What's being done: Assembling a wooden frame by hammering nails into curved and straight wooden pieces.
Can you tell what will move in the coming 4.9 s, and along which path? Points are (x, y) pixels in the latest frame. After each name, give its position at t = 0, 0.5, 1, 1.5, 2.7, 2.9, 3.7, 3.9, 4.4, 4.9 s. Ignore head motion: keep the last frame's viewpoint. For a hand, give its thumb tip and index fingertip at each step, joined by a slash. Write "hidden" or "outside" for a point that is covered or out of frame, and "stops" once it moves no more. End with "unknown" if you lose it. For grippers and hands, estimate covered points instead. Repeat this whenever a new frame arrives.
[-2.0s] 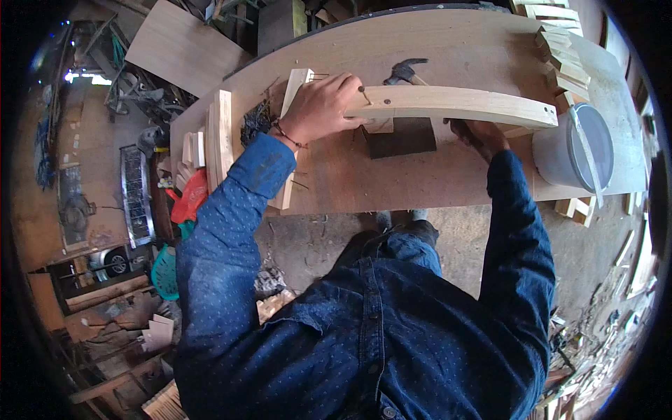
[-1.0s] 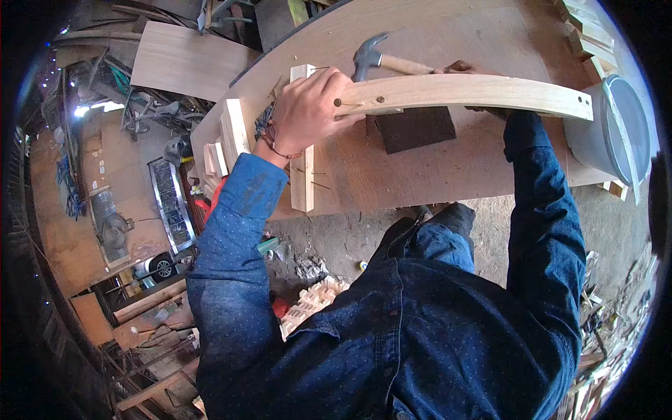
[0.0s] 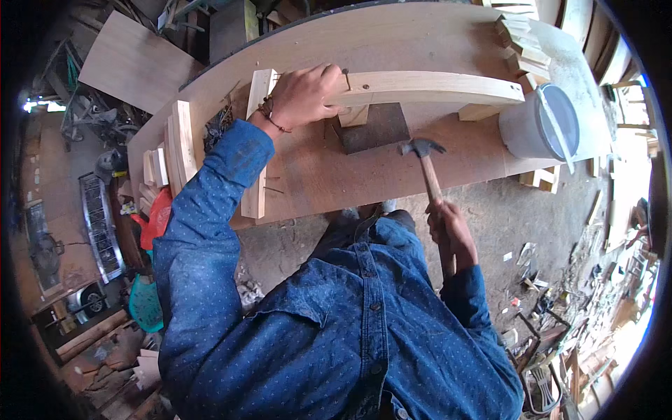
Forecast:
claw hammer with wooden handle: (434, 189) (472, 132) (419, 147) (437, 144) (576, 145) (622, 319) (601, 120) (401, 157) (491, 184) (466, 144)
curved wooden frame piece with two short legs: (420, 86) (424, 87) (420, 86) (414, 87) (410, 84) (412, 83) (408, 89) (429, 92) (417, 92) (277, 110)
left hand: (337, 106)/(332, 76) (351, 107)/(342, 79) (355, 105)/(343, 83) (355, 104)/(343, 80) (347, 98)/(337, 72) (350, 105)/(342, 80) (350, 111)/(341, 87) (354, 117)/(346, 91) (370, 113)/(357, 93) (274, 185)/(246, 176)
right hand: (436, 198)/(429, 211) (447, 206)/(469, 166) (428, 183)/(444, 158) (442, 199)/(451, 185) (501, 175)/(511, 158) (503, 190)/(523, 158) (502, 183)/(514, 165) (439, 180)/(445, 170) (477, 159)/(477, 154) (463, 142)/(463, 144)

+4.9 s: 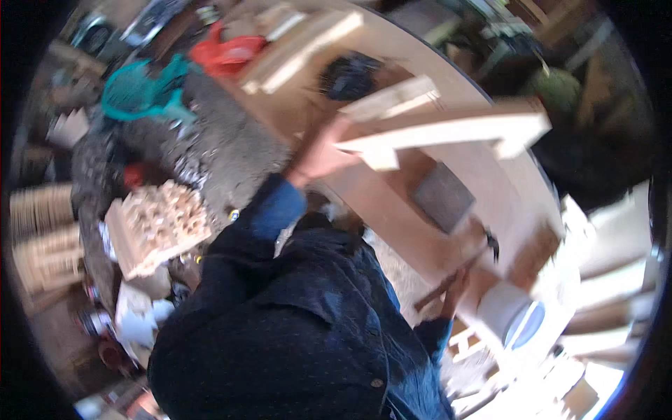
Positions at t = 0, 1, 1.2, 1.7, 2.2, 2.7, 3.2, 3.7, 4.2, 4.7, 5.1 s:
claw hammer with wooden handle: (462, 273) (465, 259) (465, 259) (465, 259) (463, 262) (462, 265) (462, 267) (463, 268) (531, 222) (510, 169) (524, 182)
curved wooden frame piece with two short legs: (430, 126) (427, 121) (425, 121) (420, 140) (408, 144) (434, 138) (436, 140) (444, 137) (450, 138) (447, 136) (451, 142)
left hand: (362, 154)/(356, 124) (364, 145)/(363, 124) (377, 145)/(383, 121) (361, 167)/(379, 137) (455, 121)/(469, 91) (468, 110)/(473, 110) (473, 113)/(471, 111) (474, 108)/(474, 106) (474, 111)/(474, 110) (470, 107)/(472, 106) (473, 117)/(477, 117)
right hand: (460, 270)/(457, 270) (424, 173)/(431, 170) (415, 173)/(424, 173) (442, 202)/(446, 207) (496, 134)/(499, 131) (517, 168)/(527, 165) (450, 267)/(457, 275) (458, 266)/(455, 271) (507, 229)/(510, 228) (494, 186)/(505, 183) (506, 195)/(518, 192)

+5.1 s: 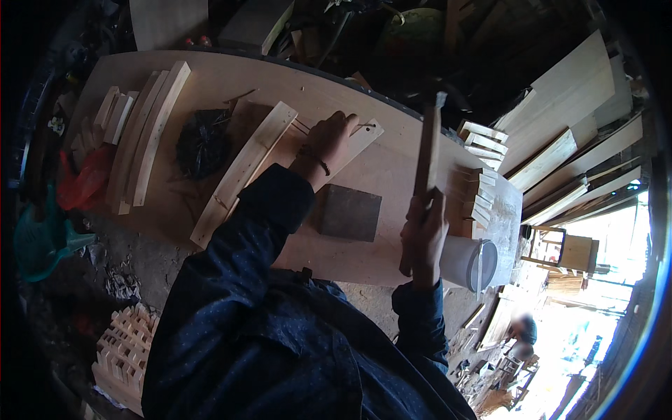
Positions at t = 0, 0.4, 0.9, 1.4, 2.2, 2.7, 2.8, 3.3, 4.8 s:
claw hammer with wooden handle: (425, 173) (403, 180) (435, 182) (428, 174) (568, 201) (472, 188) (475, 198) (429, 200) (394, 187)
right hand: (413, 203)/(424, 192) (397, 208)/(408, 199) (430, 205)/(435, 198) (425, 202)/(427, 197) (515, 217)/(507, 204) (449, 209)/(450, 210) (454, 216)/(452, 217) (413, 220)/(414, 222) (402, 206)/(405, 206)

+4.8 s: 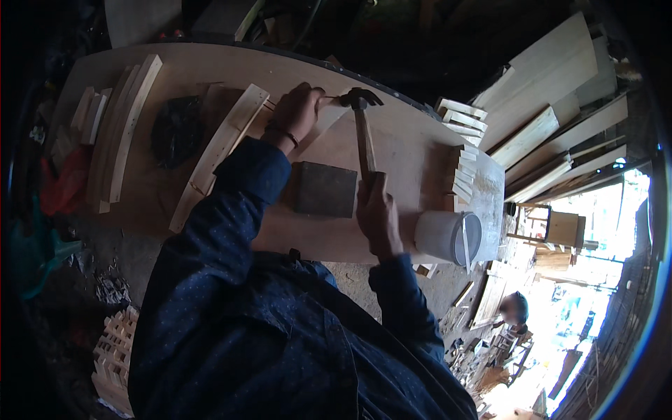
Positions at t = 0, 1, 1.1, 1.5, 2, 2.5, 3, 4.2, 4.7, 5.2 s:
claw hammer with wooden handle: (366, 157) (459, 163) (450, 176) (400, 208) (380, 215) (402, 233) (410, 250) (365, 231) (391, 248) (403, 221)
curved wooden frame piece with two short legs: (309, 136) (302, 134) (301, 138) (298, 147) (280, 143) (369, 134) (333, 198) (301, 160) (321, 170) (321, 169)
long metal nail: (331, 97) (330, 82) (341, 85) (350, 111) (362, 108) (376, 105) (355, 224) (336, 114) (354, 131) (353, 132)
left hand: (318, 99)/(319, 96) (318, 86)/(317, 83) (326, 88)/(326, 84) (333, 110)/(339, 102) (260, 130)/(256, 129) (364, 109)/(355, 107) (354, 216)/(353, 213) (327, 125)/(322, 126) (341, 132)/(339, 130) (335, 132)/(338, 129)
right hand: (376, 176)/(380, 177) (433, 180)/(431, 183) (433, 194)/(428, 197) (390, 223)/(385, 229) (374, 225)/(370, 231) (396, 242)/(390, 246) (390, 259)/(384, 260) (355, 236)/(345, 235) (381, 252)/(374, 252) (388, 238)/(388, 242)

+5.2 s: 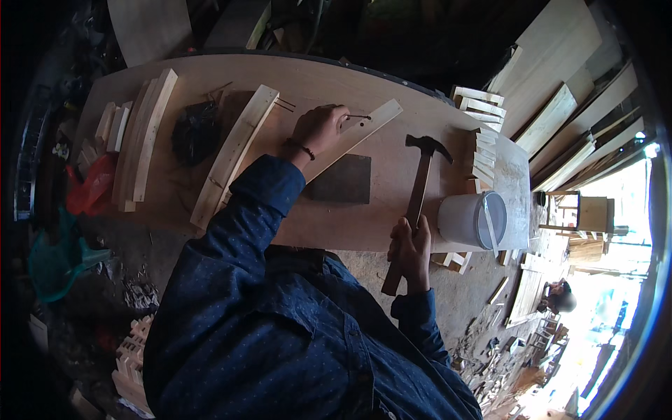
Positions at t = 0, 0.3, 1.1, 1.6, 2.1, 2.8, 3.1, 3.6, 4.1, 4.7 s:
claw hammer with wooden handle: (417, 199) (414, 178) (545, 189) (570, 195) (559, 178) (424, 183) (409, 180) (428, 170) (424, 168) (471, 168)
right hand: (403, 218)/(404, 223) (406, 201)/(410, 209) (466, 194)/(451, 182) (520, 201)/(511, 186) (507, 183)/(497, 173) (410, 202)/(414, 211) (398, 203)/(406, 210) (425, 192)/(432, 191) (420, 193)/(426, 189) (464, 192)/(456, 192)

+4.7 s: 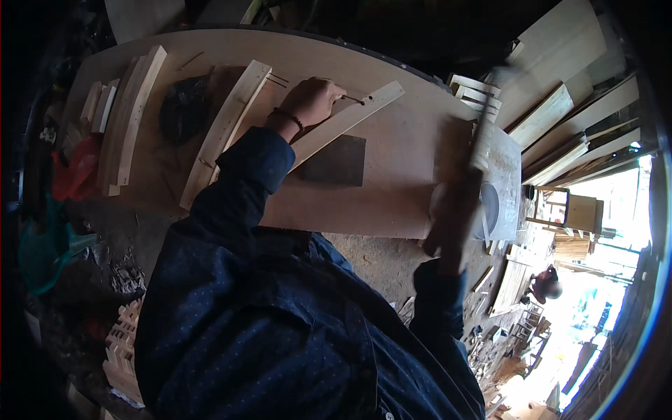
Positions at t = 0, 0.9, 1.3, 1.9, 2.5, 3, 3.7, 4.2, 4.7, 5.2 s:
claw hammer with wooden handle: (478, 157) (402, 198) (387, 198) (393, 213) stops
curved wooden frame piece with two short legs: (323, 134) (341, 134) (308, 131) (308, 117) (298, 156) (275, 91) (316, 186) (379, 180) (367, 169) (307, 209)
long metal nail: (353, 100) (318, 102) (301, 104) hidden hidden hidden hidden (346, 243) (278, 138) (224, 180)
left hand: (334, 96)/(340, 93) (328, 135)/(329, 132) (292, 127)/(289, 121) (289, 90)/(288, 80) (278, 128)/(274, 121) (249, 105)/(260, 102) (226, 197)/(236, 193) (339, 245)/(349, 238) (282, 156)/(291, 165) (206, 183)/(216, 190)
right hand: (463, 181)/(455, 181) (400, 199)/(392, 207) (380, 203)/(381, 207) (472, 193)/(474, 180) (396, 175)/(410, 157) (463, 207)/(491, 193) (410, 210)/(418, 196) (446, 243)/(462, 229) (324, 208)/(336, 188) (394, 201)/(401, 186)

